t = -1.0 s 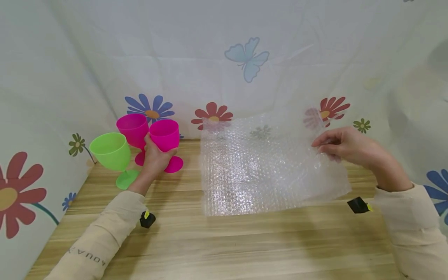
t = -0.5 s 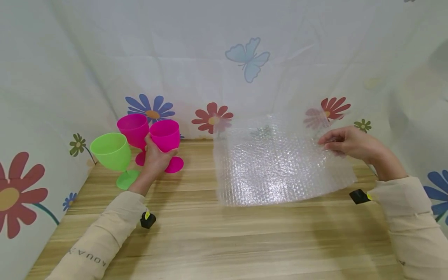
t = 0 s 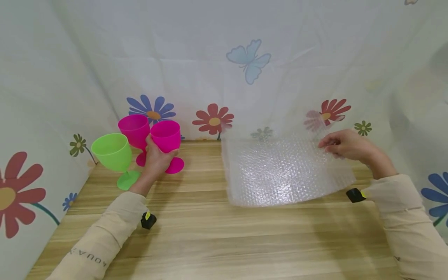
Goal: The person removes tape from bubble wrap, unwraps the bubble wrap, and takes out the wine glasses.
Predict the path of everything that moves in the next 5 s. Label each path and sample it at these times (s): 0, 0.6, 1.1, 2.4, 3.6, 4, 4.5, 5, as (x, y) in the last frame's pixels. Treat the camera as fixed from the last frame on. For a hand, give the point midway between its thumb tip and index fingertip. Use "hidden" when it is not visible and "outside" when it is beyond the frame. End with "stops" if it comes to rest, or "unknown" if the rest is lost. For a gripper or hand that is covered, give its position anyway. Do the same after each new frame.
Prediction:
right hand: (314, 149) (308, 152) (307, 154) (303, 163) (300, 169) stops

